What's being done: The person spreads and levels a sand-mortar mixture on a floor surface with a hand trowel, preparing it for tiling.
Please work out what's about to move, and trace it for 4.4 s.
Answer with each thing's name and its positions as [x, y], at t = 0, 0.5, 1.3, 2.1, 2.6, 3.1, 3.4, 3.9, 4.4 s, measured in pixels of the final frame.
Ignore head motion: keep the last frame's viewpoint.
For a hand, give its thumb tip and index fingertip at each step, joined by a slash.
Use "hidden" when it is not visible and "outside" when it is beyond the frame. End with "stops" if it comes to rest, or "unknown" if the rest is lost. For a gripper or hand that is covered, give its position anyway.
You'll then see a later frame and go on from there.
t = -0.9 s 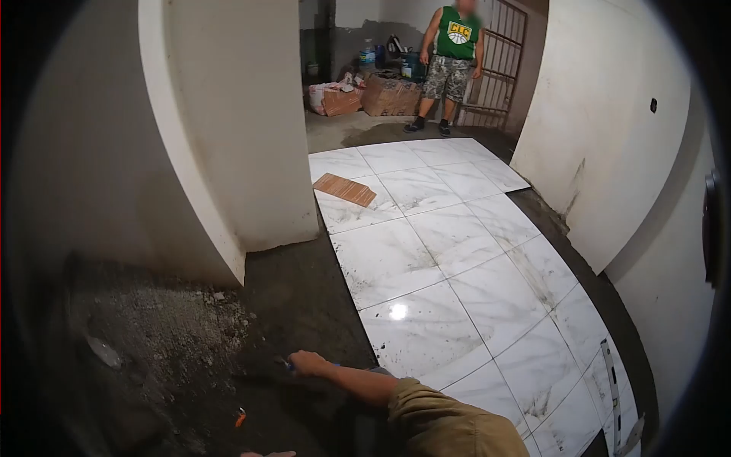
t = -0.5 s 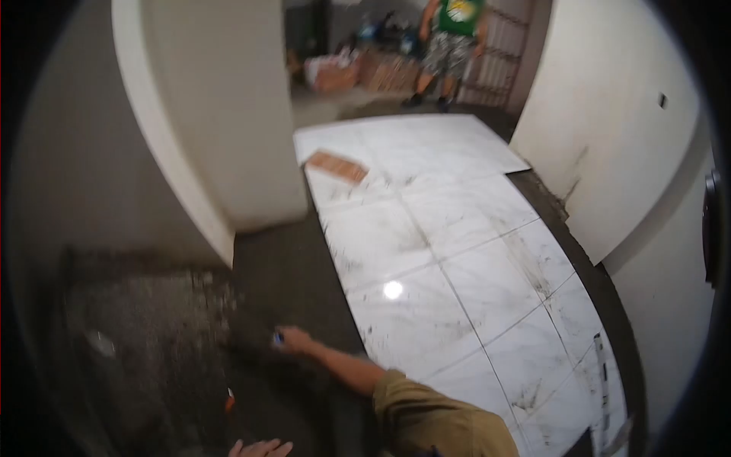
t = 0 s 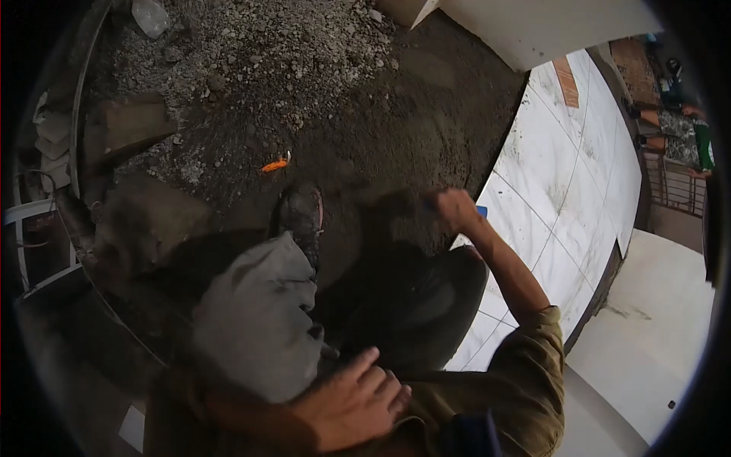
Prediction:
hand trowel with blue handle: [441, 202] [406, 174] [426, 102] [305, 76] [387, 127] [366, 152] [383, 148] [366, 151] [414, 92]
left hand: [385, 409]/[404, 385] [384, 409]/[388, 391] [364, 399]/[374, 385] [380, 396]/[396, 374] unknown
right hand: [428, 212]/[430, 195] [409, 181]/[406, 173] [427, 115]/[438, 106] [314, 84]/[327, 91] [371, 129]/[375, 136] [350, 161]/[362, 153] [367, 159]/[375, 152] [354, 167]/[369, 149] [397, 97]/[408, 103]

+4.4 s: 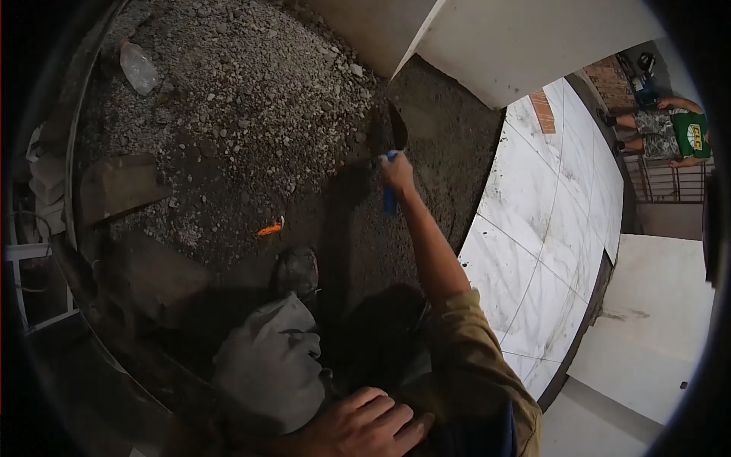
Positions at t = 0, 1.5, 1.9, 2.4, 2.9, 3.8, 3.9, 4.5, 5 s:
hand trowel with blue handle: [394, 152] [296, 179] [345, 217] [232, 169] [308, 168] [381, 194] [407, 183] [371, 264] [373, 235]
left hand: [414, 437]/[424, 416] [412, 424]/[419, 414] [405, 427]/[417, 411] [397, 434]/[407, 418] [385, 435]/[386, 420] [394, 428]/[411, 414] [390, 425]/[405, 412] [396, 436]/[400, 424] [405, 439]/[411, 429]
right hand: [378, 159]/[390, 163] [285, 182]/[285, 192] [327, 210]/[325, 219] [230, 175]/[241, 175] [292, 165]/[294, 175] [386, 189]/[384, 200] [397, 182]/[393, 195] [380, 261]/[386, 250] [380, 244]/[382, 234]

